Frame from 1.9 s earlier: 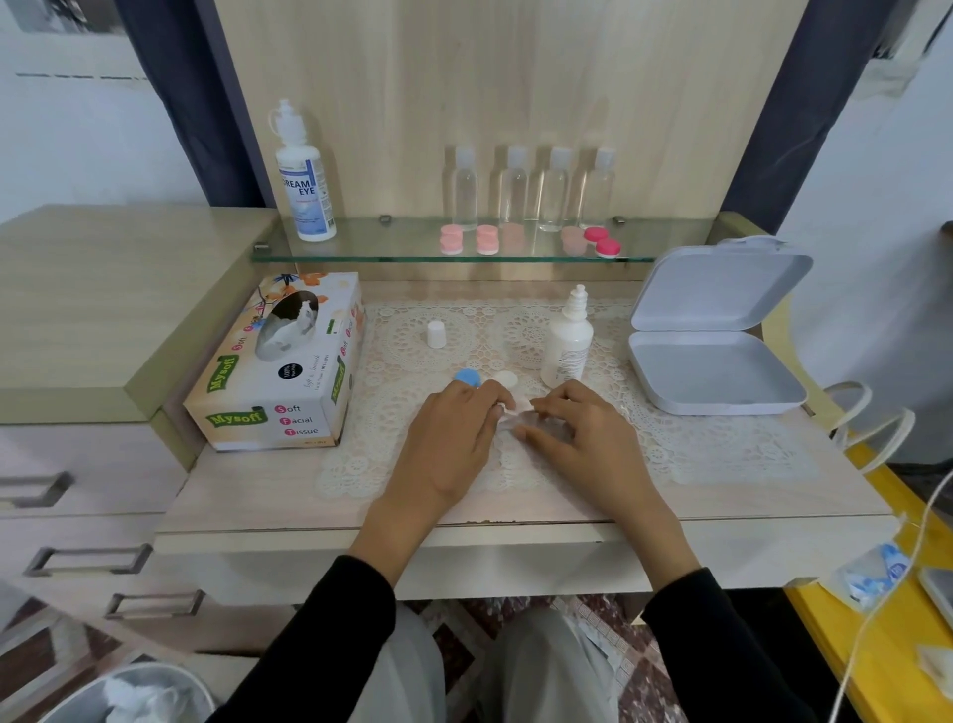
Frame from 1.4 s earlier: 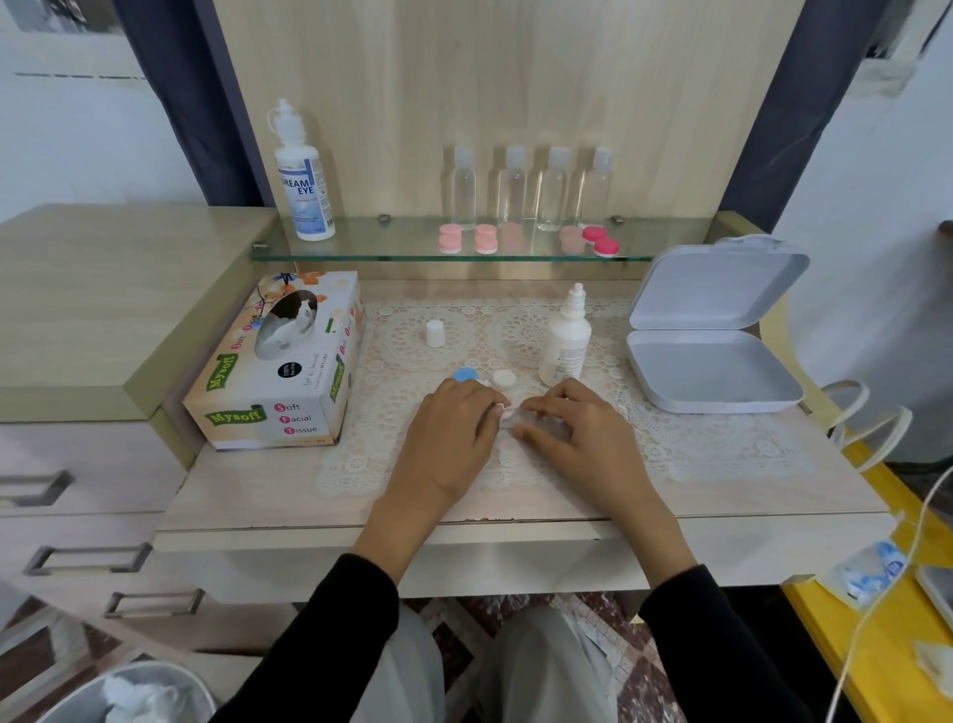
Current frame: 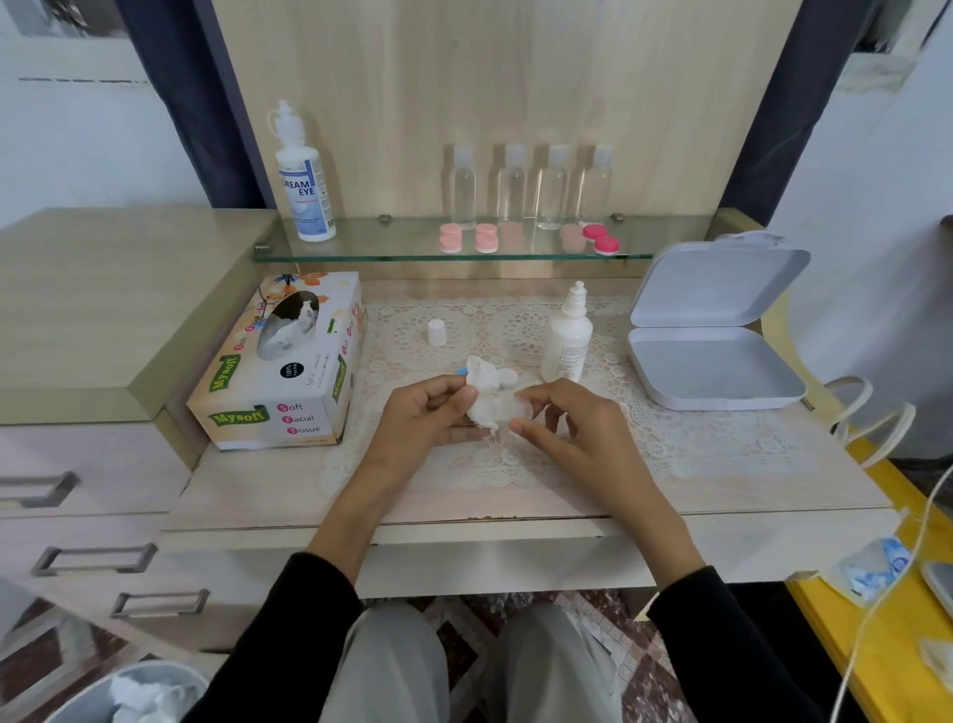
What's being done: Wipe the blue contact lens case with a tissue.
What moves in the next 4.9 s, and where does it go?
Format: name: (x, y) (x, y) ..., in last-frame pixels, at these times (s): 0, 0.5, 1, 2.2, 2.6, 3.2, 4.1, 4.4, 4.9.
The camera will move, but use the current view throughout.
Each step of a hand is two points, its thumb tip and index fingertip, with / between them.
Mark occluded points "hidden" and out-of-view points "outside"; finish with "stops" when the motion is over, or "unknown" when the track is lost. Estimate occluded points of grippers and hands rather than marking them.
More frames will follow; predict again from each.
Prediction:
white tissue: (485, 391) (461, 384) (494, 390) (521, 406) (504, 411) (503, 422) (503, 405) stops
clear contact lens case base: (512, 408) (504, 407) (512, 408) (490, 421) (485, 423) (484, 425) (494, 424) stops
left hand: (471, 391)/(484, 384) (464, 386)/(458, 373) (480, 397)/(485, 375) (502, 427)/(499, 408) stops
right hand: (511, 421)/(516, 399) (513, 419)/(519, 400) (514, 410)/(510, 392) (540, 399)/(544, 390) (513, 422)/(514, 416) (504, 424)/(514, 423) (525, 405)/(508, 401) (535, 404)/(525, 404) (533, 402)/(523, 404)

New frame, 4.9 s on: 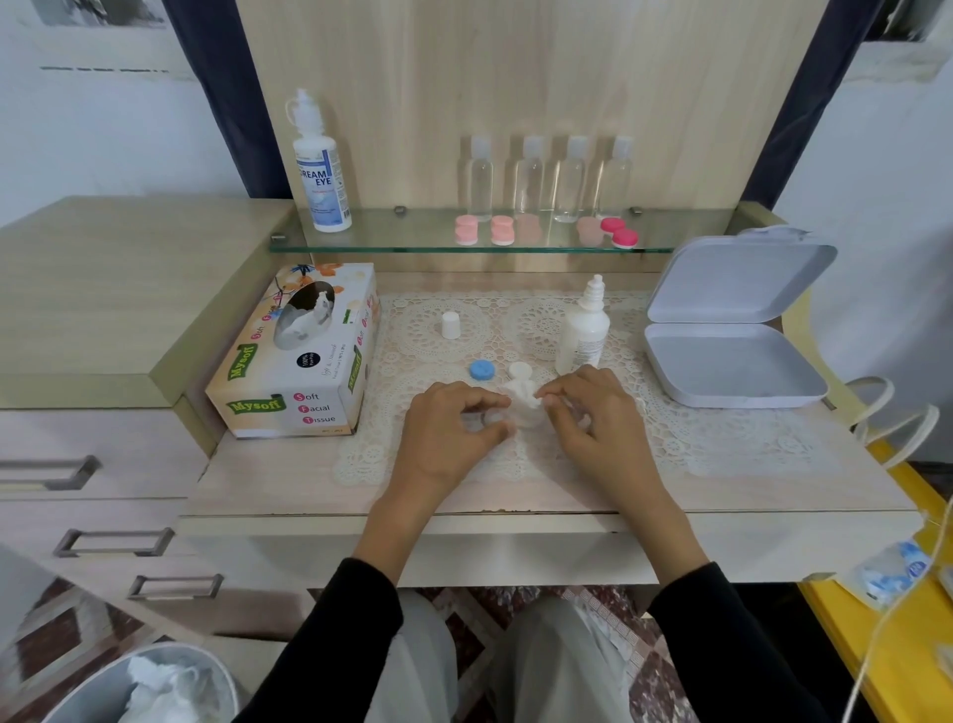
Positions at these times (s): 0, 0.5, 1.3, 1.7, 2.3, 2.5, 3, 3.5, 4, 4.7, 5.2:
white tissue: (521, 397) (508, 400) (529, 405) (539, 413) (542, 404) (543, 398) (516, 410) (527, 410) (541, 396) (479, 395) (255, 464)
clear contact lens case base: (509, 416) (505, 416) (498, 415) (508, 414) (515, 415) (513, 416) (502, 419) (502, 419) (505, 411) (496, 416) (489, 420)
left hand: (518, 422)/(509, 396) (519, 425)/(506, 382) (522, 417)/(512, 386) (523, 426)/(518, 393) (527, 428)/(517, 396) (523, 429)/(514, 399) (525, 424)/(508, 385) (525, 425)/(504, 386) (512, 414)/(503, 397) (411, 413)/(417, 398) (192, 487)/(199, 468)
right hand: (549, 397)/(538, 398) (520, 421)/(516, 416) (554, 396)/(537, 393) (552, 411)/(537, 390) (555, 402)/(556, 390) (559, 397)/(553, 382) (527, 422)/(525, 417) (530, 419)/(536, 413) (540, 394)/(538, 384) (466, 403)/(463, 394) (249, 472)/(235, 468)

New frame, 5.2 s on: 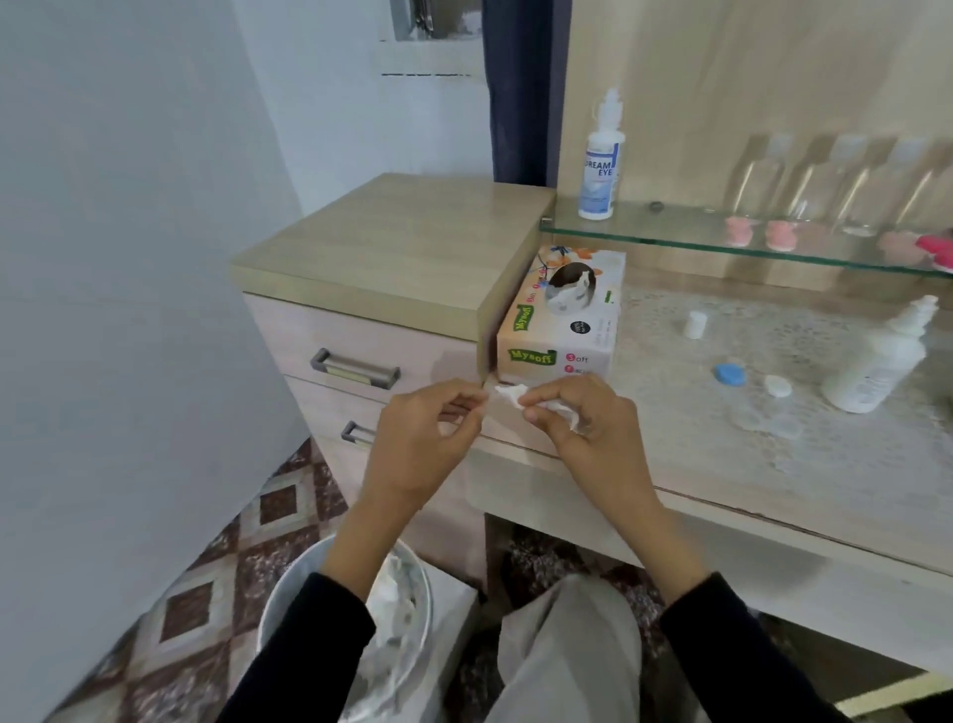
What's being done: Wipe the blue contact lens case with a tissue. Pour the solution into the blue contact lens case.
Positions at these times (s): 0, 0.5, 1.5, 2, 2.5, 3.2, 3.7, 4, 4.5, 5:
white tissue: (533, 402) (369, 488) (343, 548) hidden hidden hidden hidden hidden hidden hidden
small white solution dropper bottle: (879, 362) (879, 362) (879, 362) (879, 362) (879, 362) (871, 357) (815, 379) (799, 387) (804, 387) (807, 390)
left hand: (480, 408)/(487, 395) (335, 484)/(348, 467) (292, 556)/(322, 527) (437, 422)/(479, 399) (705, 415)/(719, 385) (746, 429)/(743, 400) (755, 427)/(748, 406) stops
right hand: (525, 408)/(520, 401) (369, 495)/(358, 493) (346, 548)/(333, 521) (498, 406)/(484, 389) (775, 409)/(771, 388) (824, 373)/(880, 344) (832, 399)/(836, 358) (852, 389)/(823, 358) (848, 374)/(828, 355) (861, 370)/(833, 361)

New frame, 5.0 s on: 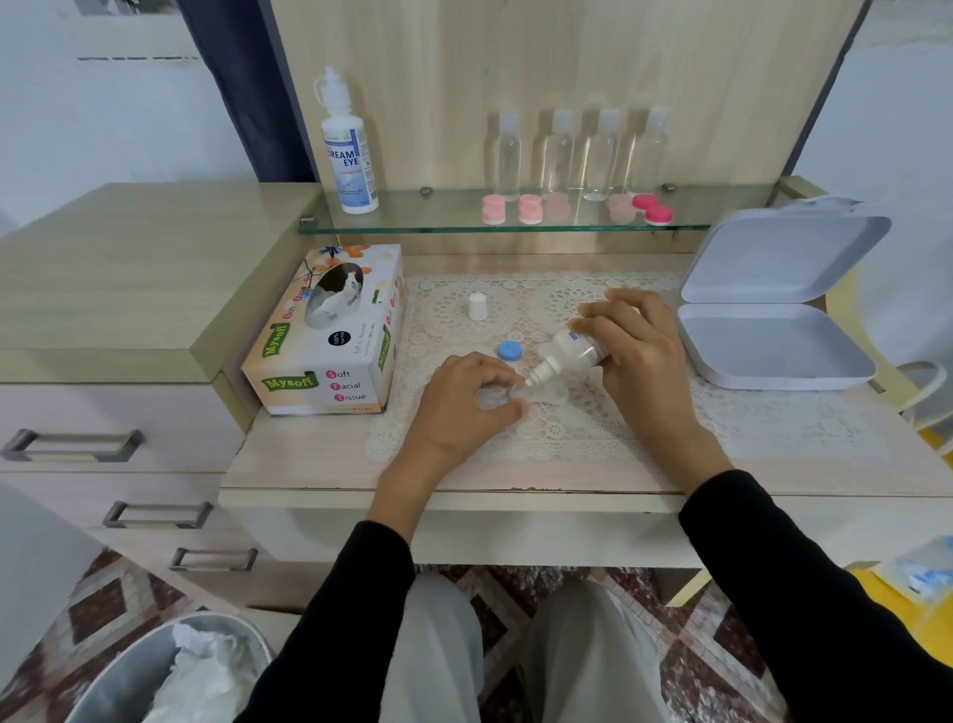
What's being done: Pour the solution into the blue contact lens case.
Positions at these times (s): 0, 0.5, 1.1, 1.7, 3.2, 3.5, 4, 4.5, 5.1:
small white solution dropper bottle: (569, 353) (568, 354) (608, 347) (601, 354) (614, 325) (611, 313) stops
left hand: (529, 400)/(525, 380) (529, 400)/(526, 378) (530, 398)/(524, 378) (528, 399)/(523, 379) (529, 400)/(523, 380) (529, 400)/(523, 382) (530, 399)/(523, 380) (528, 399)/(522, 378) (492, 362)/(499, 323)
right hand: (603, 327)/(582, 322) (607, 328)/(582, 323) (622, 338)/(614, 318) (623, 323)/(611, 324) (596, 356)/(624, 308) (580, 341)/(620, 305) (575, 340)/(628, 291) (538, 403)/(545, 362) (539, 402)/(546, 378)

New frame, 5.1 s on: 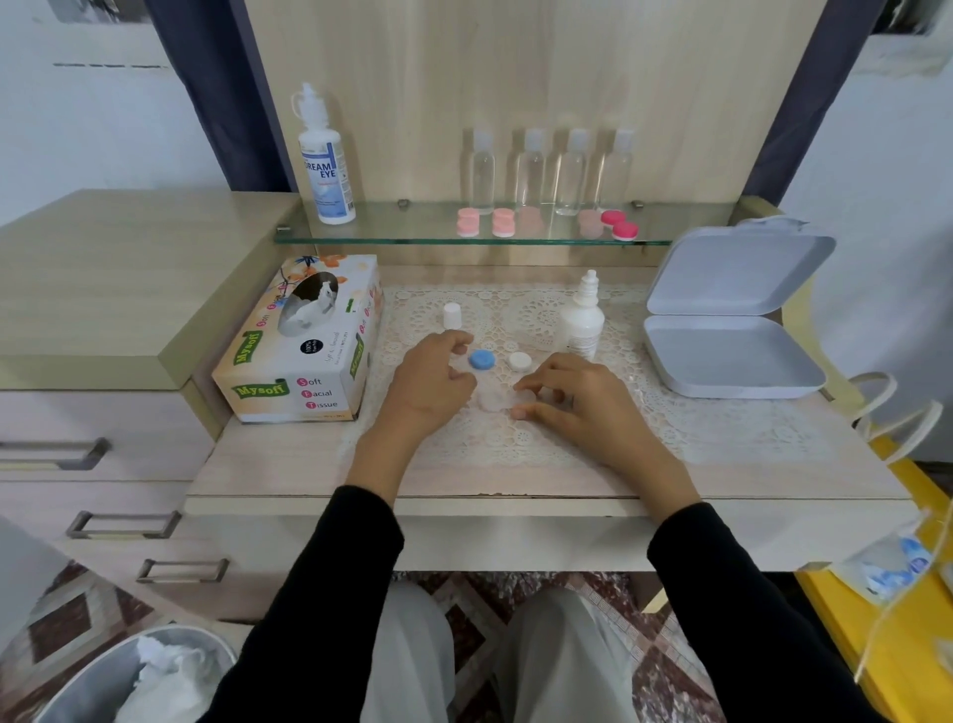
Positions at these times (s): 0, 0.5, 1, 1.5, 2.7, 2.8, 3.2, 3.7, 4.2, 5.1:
blue lens case cap: (481, 359) (480, 361) (489, 390) stops
left hand: (465, 370)/(472, 332) (488, 363)/(484, 341) (500, 397)/(496, 373) (499, 401)/(500, 381) (508, 401)/(500, 378) (500, 404)/(501, 380) (507, 400)/(496, 385) (508, 400)/(496, 388) (507, 399)/(493, 388) (506, 403)/(495, 379)

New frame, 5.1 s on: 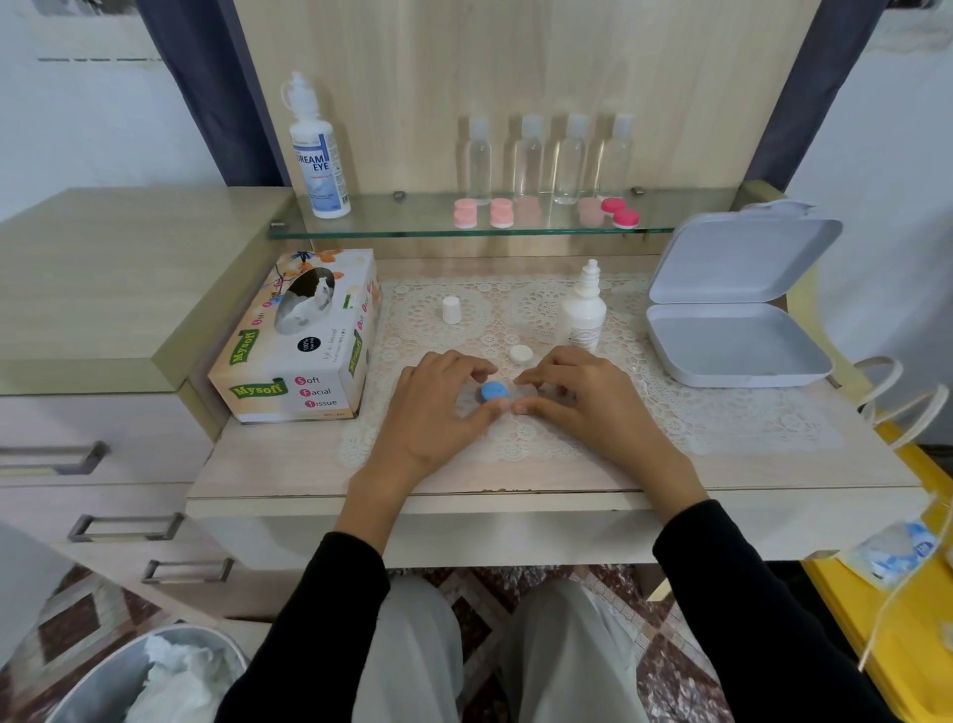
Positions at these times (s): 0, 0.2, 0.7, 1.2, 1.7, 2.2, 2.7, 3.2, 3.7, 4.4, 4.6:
white lens case cap: (520, 353) (520, 353) (520, 353) (520, 353) (520, 353) (520, 353) (521, 352) (524, 363) (523, 387) stops
right hand: (512, 402)/(517, 381) (511, 402)/(516, 381) (511, 403)/(517, 381) (512, 402)/(517, 382) (512, 403)/(517, 381) (510, 403)/(517, 381) (515, 359)/(530, 338) (522, 367)/(521, 357) (524, 393)/(514, 379) (510, 397)/(521, 384) (509, 395)/(511, 370)

